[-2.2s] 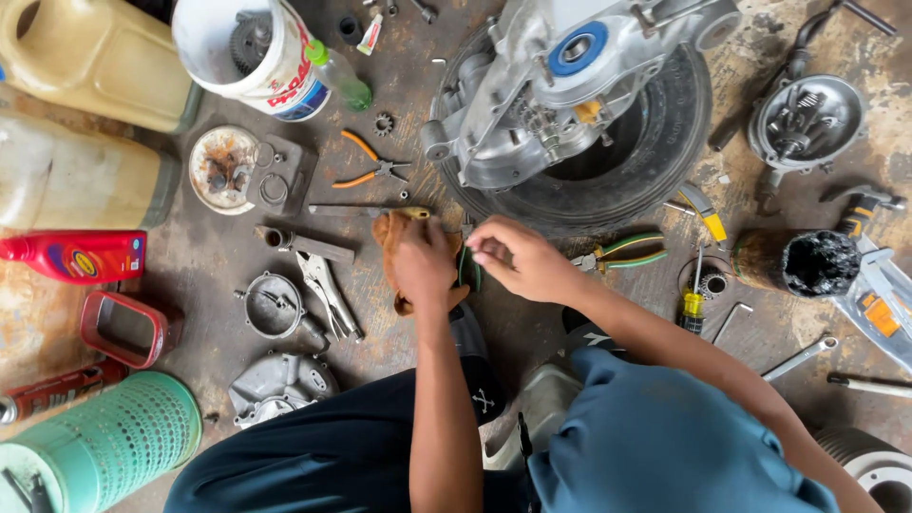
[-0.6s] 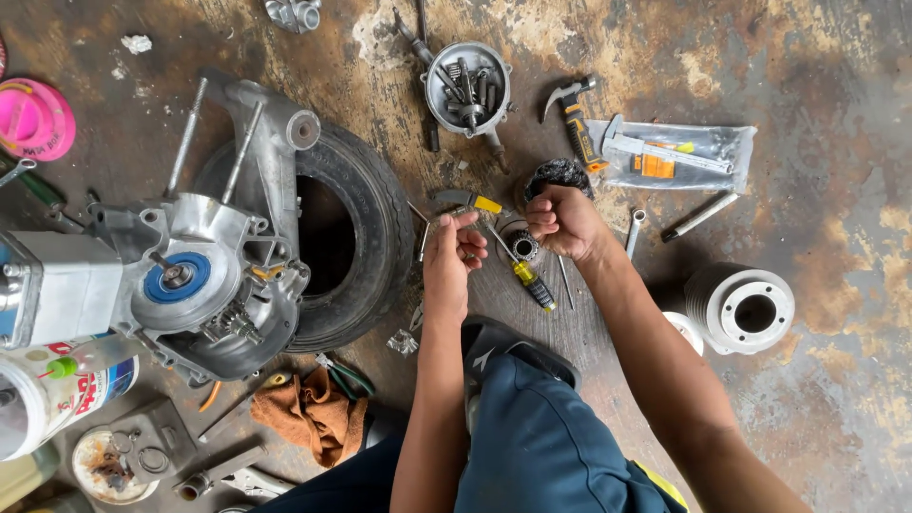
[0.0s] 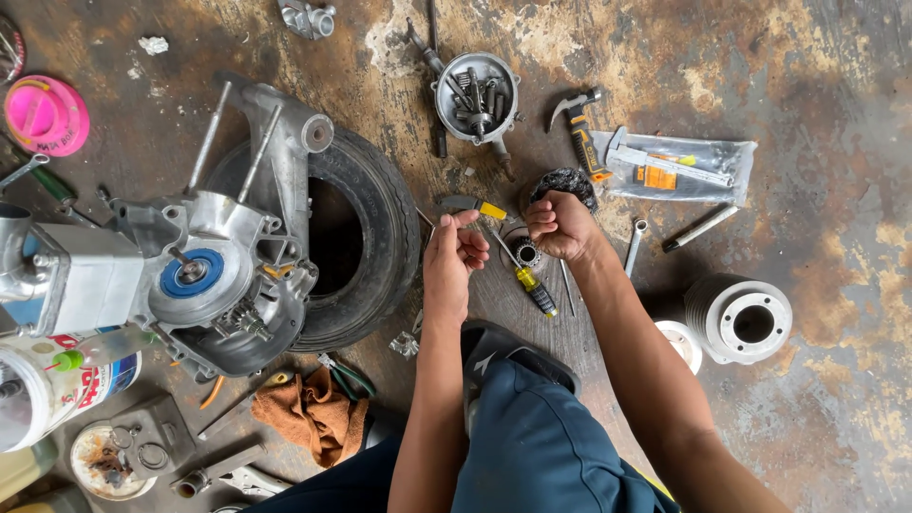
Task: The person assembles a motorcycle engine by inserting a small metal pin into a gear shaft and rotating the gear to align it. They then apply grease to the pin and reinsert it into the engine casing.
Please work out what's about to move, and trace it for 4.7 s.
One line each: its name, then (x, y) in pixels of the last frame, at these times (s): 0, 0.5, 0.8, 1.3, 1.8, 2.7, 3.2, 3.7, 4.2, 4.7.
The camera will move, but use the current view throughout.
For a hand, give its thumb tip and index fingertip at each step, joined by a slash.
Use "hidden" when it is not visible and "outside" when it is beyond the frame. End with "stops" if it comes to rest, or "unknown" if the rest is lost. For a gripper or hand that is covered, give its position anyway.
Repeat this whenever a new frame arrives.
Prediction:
left hand: (446, 216)/(475, 213) (447, 217)/(475, 211) (459, 219)/(487, 214) (456, 221)/(483, 215) (444, 221)/(470, 216) (420, 228)/(450, 218) (381, 248)/(412, 234) (308, 314)/(330, 293) (273, 351)/(285, 330) (268, 345)/(280, 322)
right hand: (541, 202)/(552, 201) (581, 224)/(576, 195) (608, 230)/(589, 203) (612, 256)/(599, 241) (605, 192)/(571, 161) (622, 189)/(596, 189) (586, 202)/(577, 209) (364, 322)/(304, 305) (311, 323)/(246, 315) (294, 323)/(237, 317)

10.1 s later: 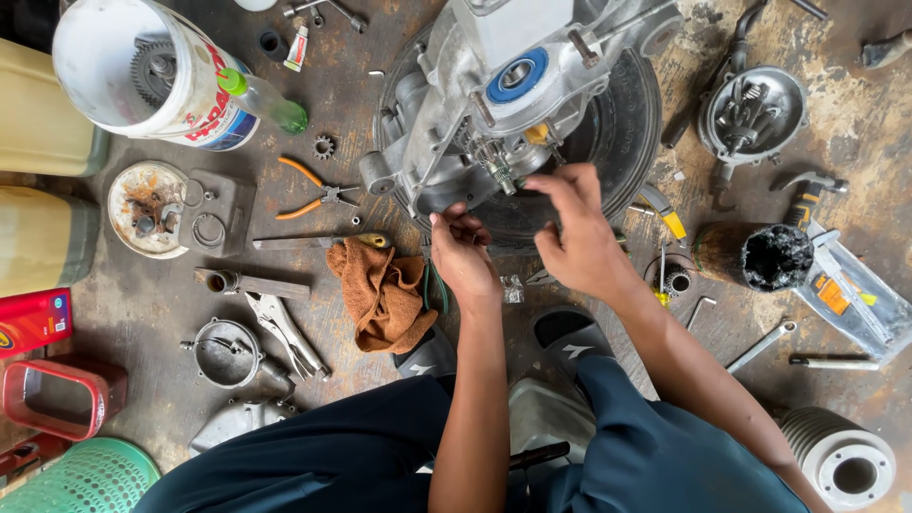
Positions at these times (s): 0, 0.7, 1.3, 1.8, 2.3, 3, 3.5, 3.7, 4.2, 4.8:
left hand: (433, 216)/(462, 204) (428, 215)/(457, 203) (427, 216)/(456, 203) (427, 217)/(455, 204) (426, 216)/(454, 203) (433, 208)/(467, 195) (447, 198)/(507, 171) (446, 198)/(505, 172) (439, 196)/(500, 168) (437, 197)/(498, 167)
right hand: (552, 227)/(521, 181) (545, 219)/(504, 175) (548, 207)/(498, 171) (546, 201)/(488, 171) (548, 206)/(484, 185) (563, 222)/(524, 198) (547, 217)/(521, 174) (533, 219)/(509, 179) (530, 220)/(502, 178) (526, 218)/(492, 180)

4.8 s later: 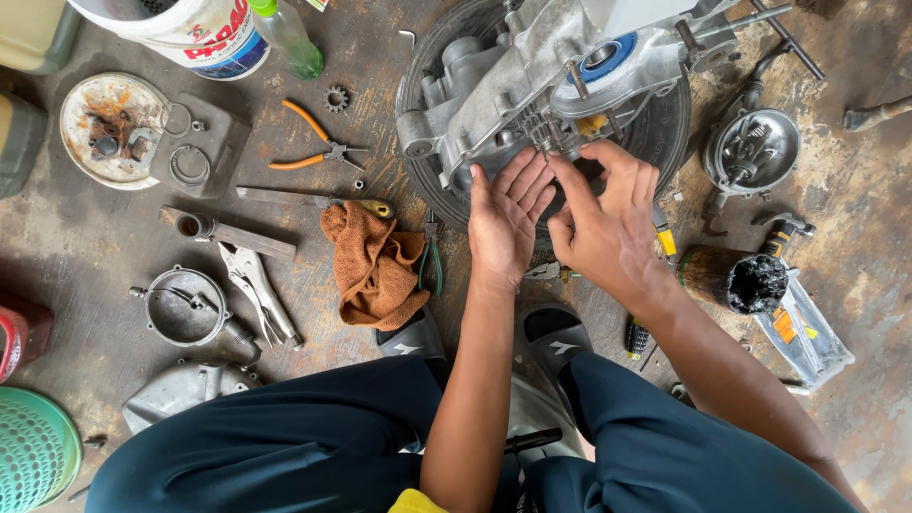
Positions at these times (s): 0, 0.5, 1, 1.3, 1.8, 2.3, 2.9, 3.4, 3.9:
right hand: (570, 200)/(547, 155) (568, 198)/(538, 164) (584, 210)/(557, 186) (608, 213)/(600, 165) (577, 220)/(567, 167) (581, 224)/(572, 157) (578, 222)/(579, 154) (573, 215)/(562, 157) (573, 208)/(546, 168)

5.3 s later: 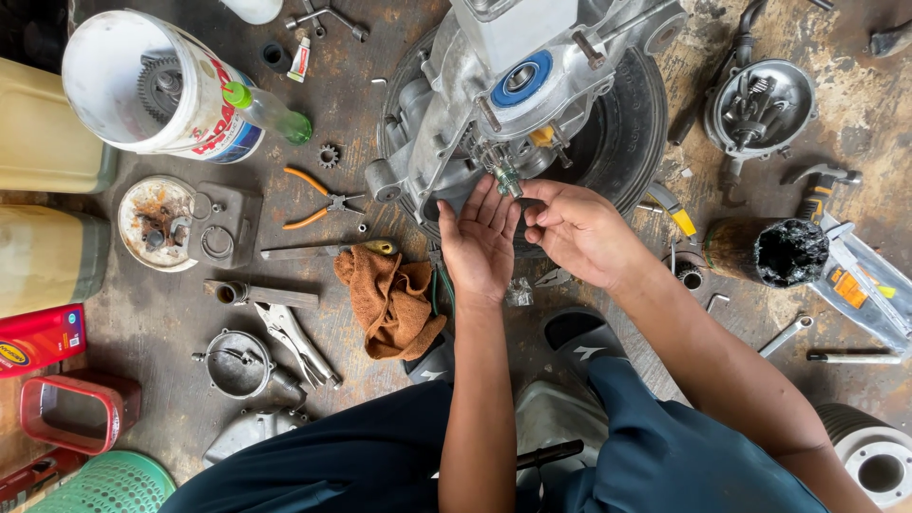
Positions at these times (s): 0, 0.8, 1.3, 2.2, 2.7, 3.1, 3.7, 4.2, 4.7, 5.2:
left hand: (438, 202)/(486, 179) (435, 203)/(484, 178) (436, 204)/(486, 179) (437, 203)/(487, 176) (438, 205)/(487, 179) (438, 207)/(486, 182) (444, 197)/(497, 173) (428, 197)/(497, 178) (364, 258)/(401, 260) (365, 263)/(379, 250)
right hand: (544, 223)/(506, 184) (544, 232)/(520, 177) (536, 230)/(517, 174) (538, 216)/(505, 183) (548, 218)/(512, 200) (635, 209)/(639, 172) (637, 243)/(656, 208) (575, 272)/(558, 241) (590, 260)/(580, 228) (576, 266)/(561, 225)

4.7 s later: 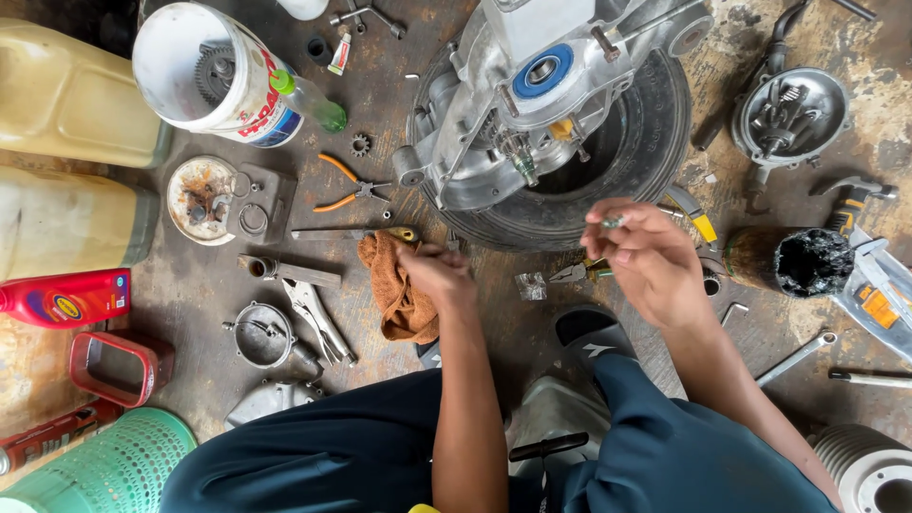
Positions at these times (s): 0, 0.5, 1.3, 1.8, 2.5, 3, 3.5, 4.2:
left hand: (394, 246)/(429, 250) (394, 250)/(408, 239) (496, 215)/(528, 213) (505, 199)/(541, 195) (500, 199)/(538, 191) (498, 199)/(535, 191) (608, 155)/(647, 156) (772, 97)/(809, 98)
right hand: (620, 258)/(613, 224) (606, 264)/(593, 221) (609, 198)/(620, 147) (575, 223)/(593, 168) (625, 187)/(629, 153) (623, 198)/(615, 167) (716, 180)/(731, 140) (738, 66)/(792, 16)

